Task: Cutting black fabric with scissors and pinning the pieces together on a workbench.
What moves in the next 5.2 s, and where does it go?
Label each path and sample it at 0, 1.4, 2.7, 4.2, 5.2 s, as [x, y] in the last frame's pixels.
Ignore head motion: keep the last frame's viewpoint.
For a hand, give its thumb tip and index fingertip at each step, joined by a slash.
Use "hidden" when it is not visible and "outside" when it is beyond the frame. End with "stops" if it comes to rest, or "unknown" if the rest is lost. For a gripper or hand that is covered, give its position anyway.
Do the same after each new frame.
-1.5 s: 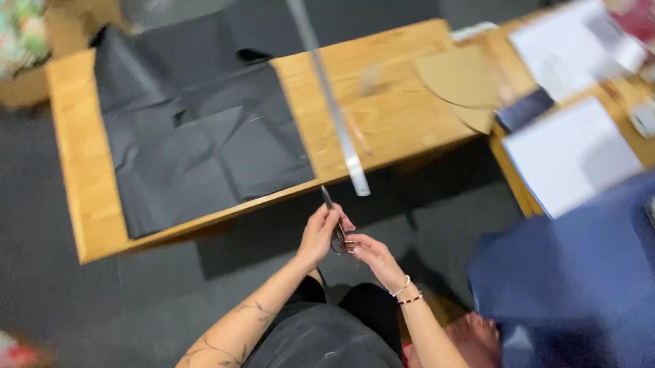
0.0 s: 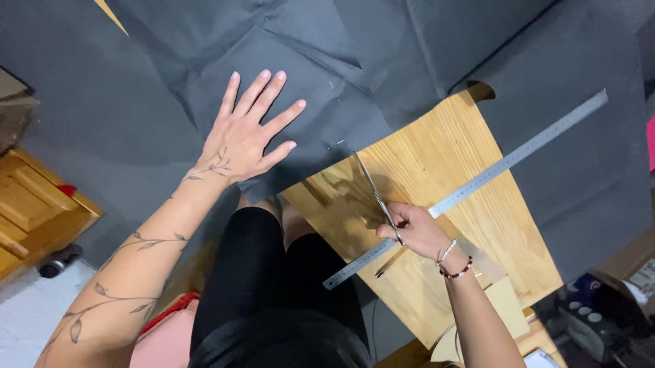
metal scissors: [381, 201] [370, 186] [362, 164] [345, 124] [324, 79]
large black fabric sheet: [348, 82] [312, 67] [321, 59] [323, 40] [303, 11]
left hand: [295, 141]/[306, 104] [291, 148]/[296, 107] [289, 145]/[291, 103] [292, 145]/[289, 99] [243, 7]/outside
right hand: [371, 231]/[396, 230] [360, 217]/[384, 225] [358, 196]/[381, 190] [331, 158]/[363, 180] [317, 113]/[352, 122]

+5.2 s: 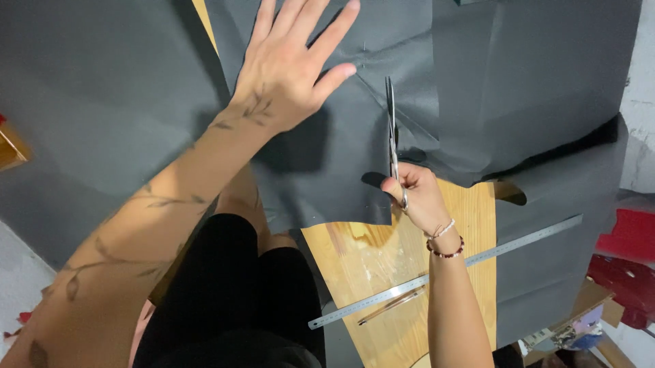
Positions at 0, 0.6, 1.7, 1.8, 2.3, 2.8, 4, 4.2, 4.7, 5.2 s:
metal scissors: [394, 148] [389, 148] [381, 119] [381, 115] [376, 94] [374, 69] [361, 23] [360, 24] outside outside
large black fabric sheet: [420, 97] [416, 80] [410, 55] [409, 53] [410, 38] [414, 20] outside outside outside outside
left hand: [356, 63]/[354, 6] [352, 77]/[348, 12] [339, 96]/[336, 22] [338, 99]/[335, 24] [339, 108]/[331, 27] [341, 111]/[329, 25] [337, 85]/[313, 5] outside outside outside
right hand: [381, 181]/[405, 194] [369, 184]/[396, 199] [361, 155]/[390, 171] [363, 151]/[391, 165] [361, 132]/[389, 154] [356, 110]/[384, 132] [339, 66]/[374, 93] [338, 62]/[376, 92] [333, 30]/[374, 59] [325, 7]/[371, 37]

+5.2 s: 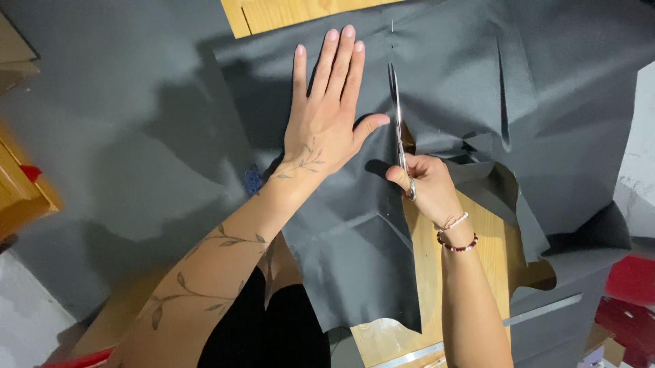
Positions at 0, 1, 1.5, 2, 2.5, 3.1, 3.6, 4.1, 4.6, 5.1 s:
metal scissors: [400, 135] [392, 103] [387, 83] [411, 157] [472, 342] [447, 324] [386, 349] outside outside outside
large black fabric sheet: [471, 112] [480, 103] [486, 104] [545, 191] stops
rectangular black fabric piece: hidden hidden hidden [338, 202] [366, 215] [394, 244] [395, 251] [395, 261] outside outside
left hand: [392, 117]/[359, 43] [387, 117]/[353, 41] [379, 118]/[354, 45] [384, 120]/[355, 55] [402, 272]/[408, 265] [413, 313]/[443, 303] [403, 337]/[432, 326] [429, 326]/[433, 306] outside outside
right hand: [386, 169]/[417, 182] [377, 136]/[402, 157] [372, 113]/[380, 132] [386, 188]/[416, 211] [438, 347]/[436, 360] [426, 338]/[426, 338] [365, 336]/[356, 353] outside outside outside

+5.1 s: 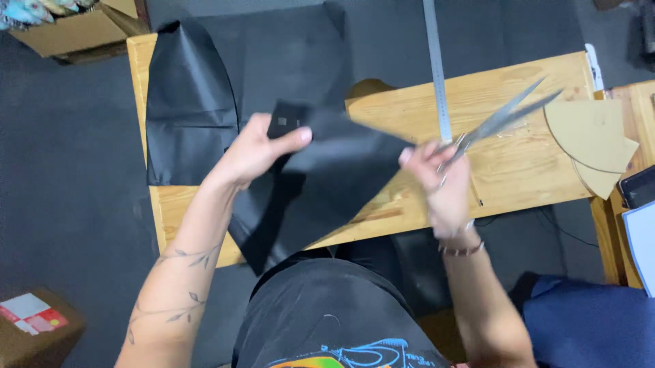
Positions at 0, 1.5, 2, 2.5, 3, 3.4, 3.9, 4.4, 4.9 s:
metal scissors: [479, 133] [334, 243] [334, 285] [322, 285] [318, 284] [316, 284] [315, 278] [310, 272] [303, 268]
rectangular black fabric piece: [312, 179] [379, 171] [381, 179] [383, 193] [377, 199] [374, 199] [373, 199] [371, 199] [367, 198]
left hand: [310, 133]/[302, 139] [289, 211]/[287, 205] [301, 239]/[300, 237] [306, 255]/[308, 255] [305, 258]/[308, 259] [304, 260]/[307, 261] [304, 266]/[306, 266] [303, 271]/[305, 270] [302, 275]/[305, 273]
right hand: [402, 150]/[427, 149] [328, 267]/[342, 270] [331, 308]/[340, 310] [315, 311]/[318, 310] [305, 306]/[317, 312] [306, 305]/[323, 315] [305, 299]/[322, 307] [301, 293]/[319, 304] [298, 292]/[317, 301]

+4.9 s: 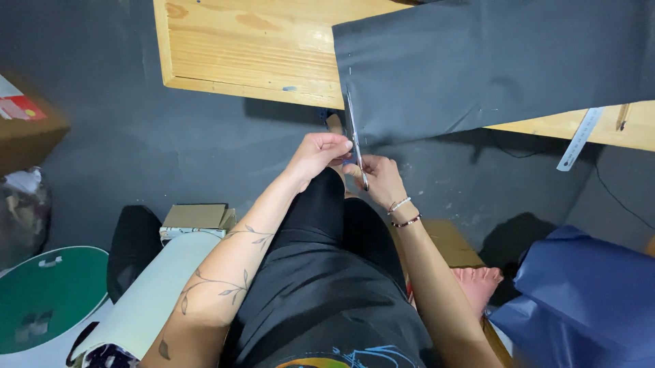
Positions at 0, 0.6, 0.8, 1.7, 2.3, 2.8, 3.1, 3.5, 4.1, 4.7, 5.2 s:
metal scissors: [355, 138] [352, 132] [356, 147] [347, 108] [344, 105] [346, 101] [351, 103] [497, 63] [507, 27] [360, 148] [344, 116]
rectangular black fabric piece: [491, 66] [488, 62] [488, 58] [484, 57] [485, 58] [485, 54] [497, 55] [499, 48] [503, 49] [498, 53] [487, 48]
thin black fabric strip: hidden hidden [331, 102] [338, 120] [339, 117] [339, 119] [339, 105] [342, 104] [344, 114] [330, 112] [328, 109]
left hand: [350, 147]/[353, 145] [344, 151]/[348, 147] [339, 140]/[341, 140] [338, 158]/[339, 157] [341, 160]/[343, 159] [317, 85]/[314, 84] [339, 44]/[334, 39] [344, 38]/[334, 40] [337, 69]/[332, 59] [332, 67]/[327, 59] [327, 63]/[318, 56]
right hand: [341, 165]/[359, 182] [336, 159]/[359, 177] [345, 181]/[361, 202] [328, 130]/[350, 153] [328, 129]/[350, 151] [330, 123]/[346, 146] [339, 128]/[350, 149] [487, 104]/[452, 113] [471, 41]/[451, 48] [351, 177]/[363, 191] [327, 142]/[346, 156]

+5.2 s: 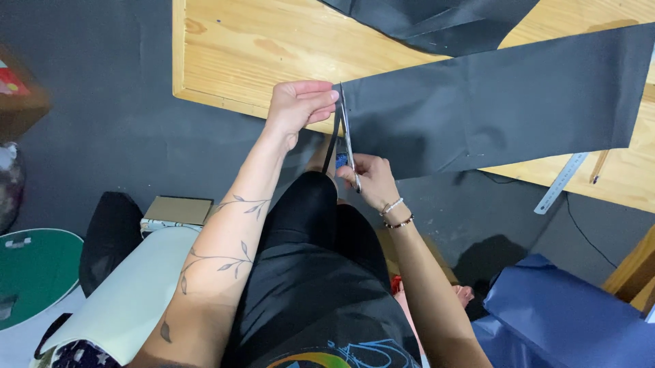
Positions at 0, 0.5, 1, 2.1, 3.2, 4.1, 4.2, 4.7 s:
metal scissors: [348, 143] [345, 140] [345, 134] outside stops
large black fabric sheet: [440, 25] [440, 25] [440, 25] [440, 25] outside outside outside outside
rectangular black fabric piece: [489, 108] [488, 106] [490, 104] [512, 99] [495, 115] stops
thin black fabric strip: [334, 135] [330, 129] [335, 131] [362, 68] [219, 47] [212, 43] [218, 58] hidden
left hand: [339, 95]/[330, 86] [336, 93]/[328, 86] [335, 92]/[327, 85] [363, 5]/outside outside outside outside outside/[342, 22]
right hand: [330, 168]/[346, 181] [328, 163]/[347, 179] [329, 160]/[349, 176] [455, 38]/[468, 19] outside outside outside outside

